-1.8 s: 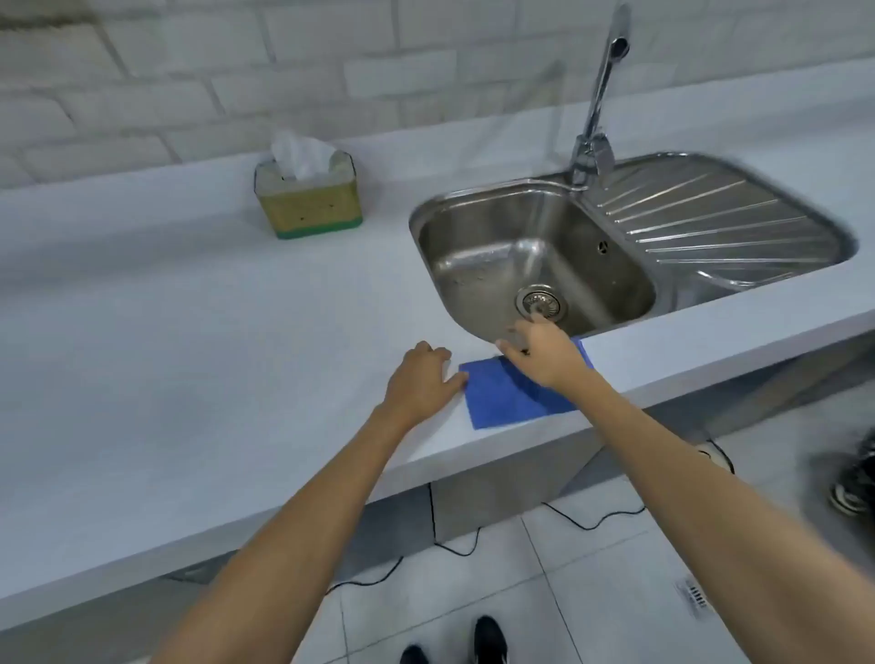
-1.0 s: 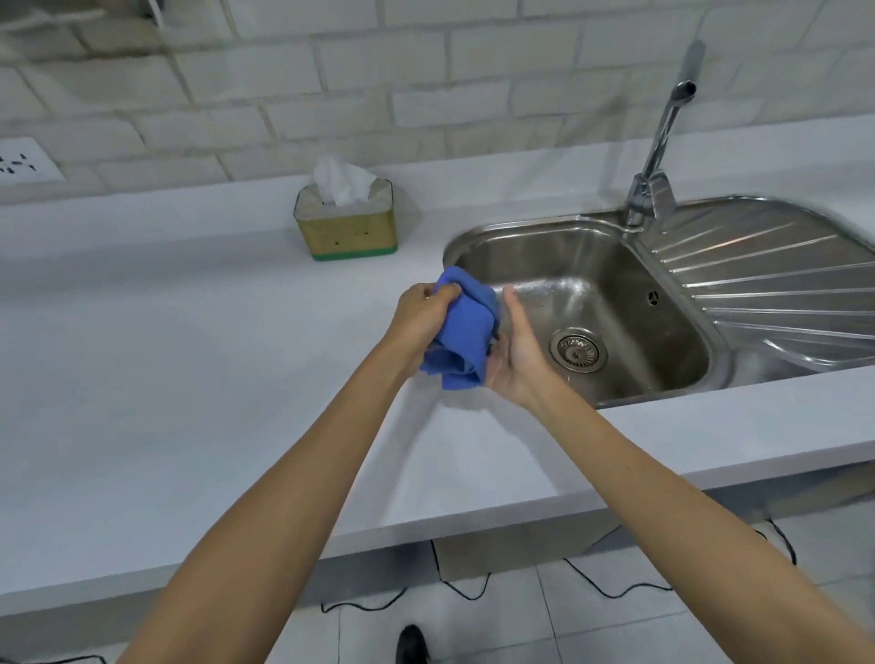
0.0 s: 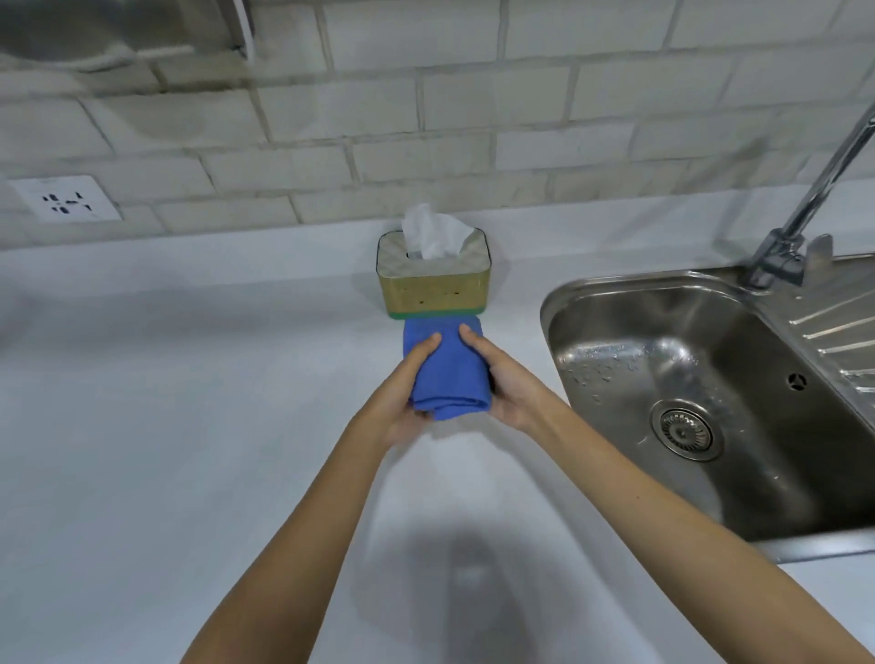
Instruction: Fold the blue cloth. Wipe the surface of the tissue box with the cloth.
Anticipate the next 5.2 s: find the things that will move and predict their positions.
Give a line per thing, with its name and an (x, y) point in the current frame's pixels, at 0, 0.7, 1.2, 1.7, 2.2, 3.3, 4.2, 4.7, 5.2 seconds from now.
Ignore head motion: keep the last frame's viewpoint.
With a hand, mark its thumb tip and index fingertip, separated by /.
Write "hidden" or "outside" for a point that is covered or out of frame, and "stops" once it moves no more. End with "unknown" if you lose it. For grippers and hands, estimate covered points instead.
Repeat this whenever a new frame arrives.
blue cloth: (447, 367) (356, 282) (367, 306) (374, 373) (388, 366) (413, 318) (399, 320) (413, 344) (404, 369)
yellow-green tissue box: (435, 274) (433, 273) (441, 302) (466, 380) (475, 367) (469, 336) (464, 339) (455, 337) (453, 334)
left hand: (445, 339)/(461, 351) (351, 270)/(349, 273) (375, 296)/(370, 297) (379, 346)/(372, 357) (388, 331)/(377, 346) (422, 313)/(394, 290) (411, 321)/(394, 290) (440, 349)/(432, 315) (423, 369)/(411, 345)
right hand: (455, 329)/(432, 347) (480, 261)/(485, 265) (488, 303)/(500, 296) (522, 357)/(539, 354) (507, 322)/(511, 311) (491, 301)/(493, 284) (486, 302)/(496, 284) stops

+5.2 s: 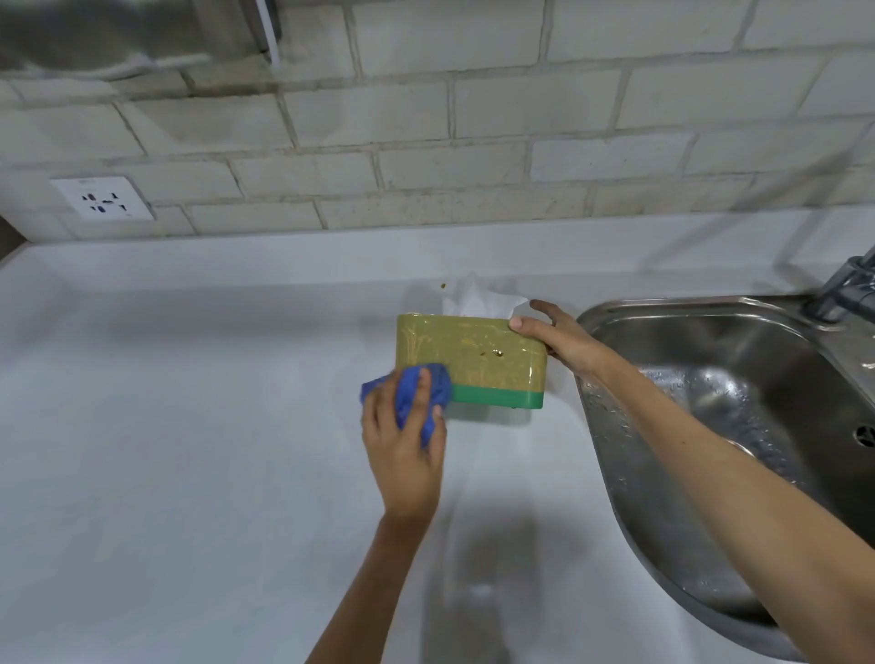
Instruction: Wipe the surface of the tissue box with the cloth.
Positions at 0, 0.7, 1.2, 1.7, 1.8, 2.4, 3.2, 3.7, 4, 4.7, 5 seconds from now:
blue cloth: (414, 397) (425, 360) (433, 348) (488, 367) (444, 358) (472, 348) (486, 343) (501, 369) (439, 345) (455, 353) (437, 355)
yellow-green tissue box: (472, 359) (465, 362) (470, 355) (466, 358) (466, 356) (466, 354) (468, 347) (468, 348) (464, 346) (465, 342) (468, 340)
left hand: (433, 399)/(424, 371) (446, 362)/(435, 335) (452, 346)/(441, 321) (508, 373)/(496, 342) (461, 361)/(447, 334) (490, 351)/(480, 321) (511, 347)/(500, 316) (526, 391)/(528, 348) (461, 347)/(447, 320) (472, 355)/(454, 325) (458, 335)/(421, 329)
right hand: (506, 324)/(521, 305) (500, 328)/(520, 305) (511, 325)/(529, 307) (516, 336)/(531, 307) (516, 337)/(532, 307) (510, 337)/(532, 307) (520, 324)/(535, 309) (507, 320)/(535, 295) (504, 324)/(531, 300) (495, 330)/(534, 294) (462, 330)/(513, 296)

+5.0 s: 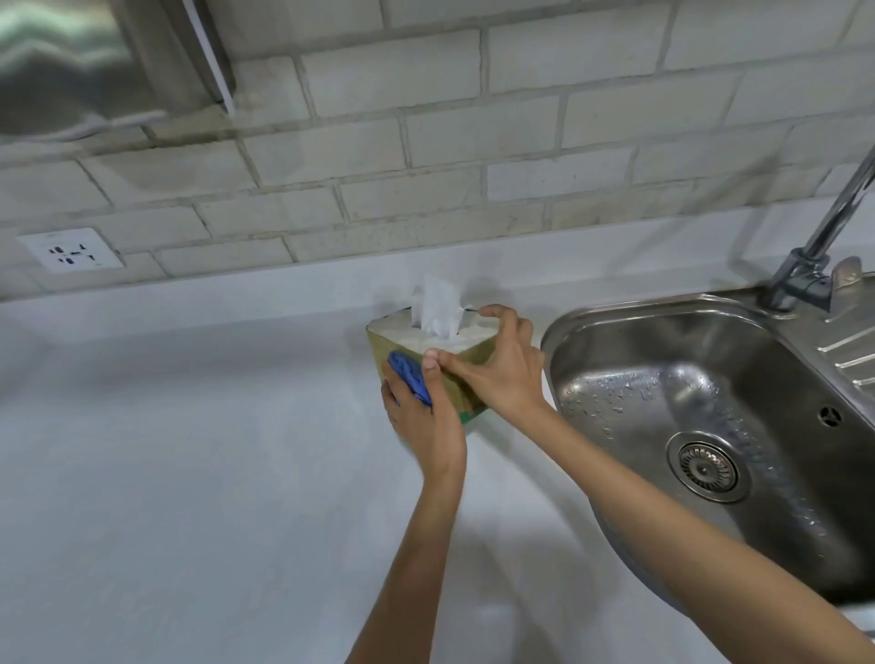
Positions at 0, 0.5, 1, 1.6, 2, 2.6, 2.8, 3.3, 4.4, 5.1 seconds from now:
blue cloth: (409, 376) (395, 426) (369, 393) (375, 432) (397, 437) (367, 415) (367, 404) (384, 389) (396, 366) (401, 369)
yellow-green tissue box: (437, 359) (432, 366) (441, 380) (439, 380) (441, 378) (454, 406) (461, 403) (457, 384) (453, 374) (456, 370)
left hand: (426, 355)/(391, 352) (387, 409)/(385, 402) (369, 388)/(354, 373) (358, 401)/(351, 405) (386, 401)/(372, 397) (374, 372)/(375, 400) (379, 365)/(378, 393) (343, 338)/(388, 358) (407, 371)/(397, 340) (409, 375)/(406, 344)
right hand: (429, 350)/(477, 312) (385, 428)/(426, 360) (373, 482)/(425, 406) (529, 340)/(533, 325) (511, 346)/(502, 339) (517, 360)/(513, 379) (518, 352)/(523, 375) (517, 336)/(476, 353) (496, 332)/(477, 351) (497, 328)/(480, 350)

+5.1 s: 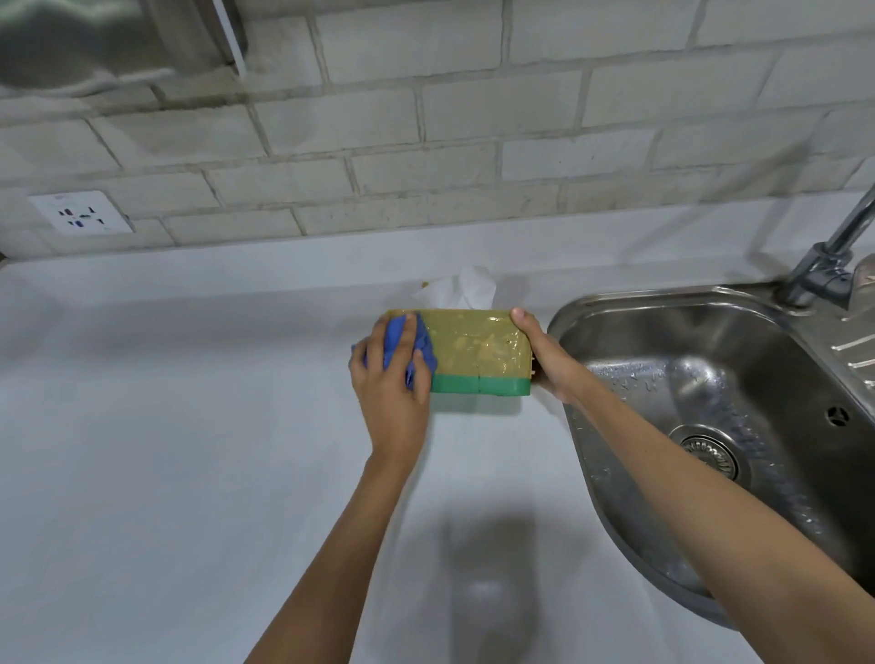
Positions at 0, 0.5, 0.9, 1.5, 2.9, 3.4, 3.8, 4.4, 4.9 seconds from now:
blue cloth: (406, 346) (428, 340) (452, 379) (411, 379) (459, 369) (403, 339) (433, 333) (427, 361) (424, 400)
left hand: (414, 353)/(412, 322) (455, 350)/(456, 317) (482, 396)/(480, 359) (428, 391)/(426, 356) (475, 380)/(481, 350) (420, 341)/(405, 311) (442, 339)/(426, 299) (454, 343)/(403, 344) (421, 389)/(404, 386)
right hand: (504, 310)/(486, 332) (508, 307)/(486, 337) (508, 309)/(487, 338) (508, 313)/(491, 341) (506, 323)/(486, 341) (498, 324)/(492, 342) (490, 325)/(495, 340) (482, 338)/(521, 329) (450, 389)/(507, 366)

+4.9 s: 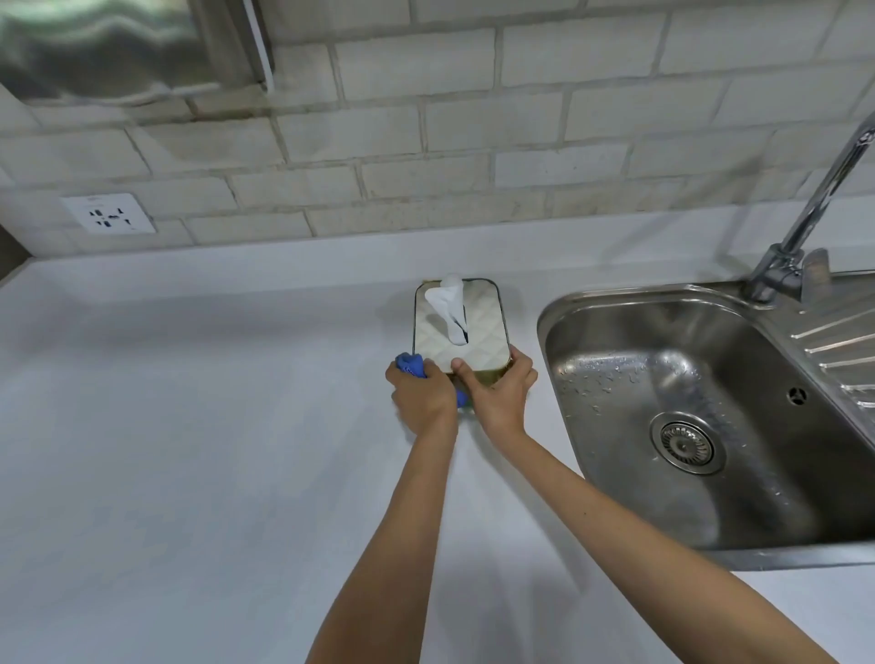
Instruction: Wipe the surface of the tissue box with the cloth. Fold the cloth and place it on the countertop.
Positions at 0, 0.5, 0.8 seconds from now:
blue cloth: (427, 376) (485, 442) (518, 427)
left hand: (424, 365)/(408, 365) (450, 393)/(506, 411) (499, 372)/(544, 403)
right hand: (451, 365)/(501, 347) (460, 428)/(472, 410) (506, 407)/(509, 400)

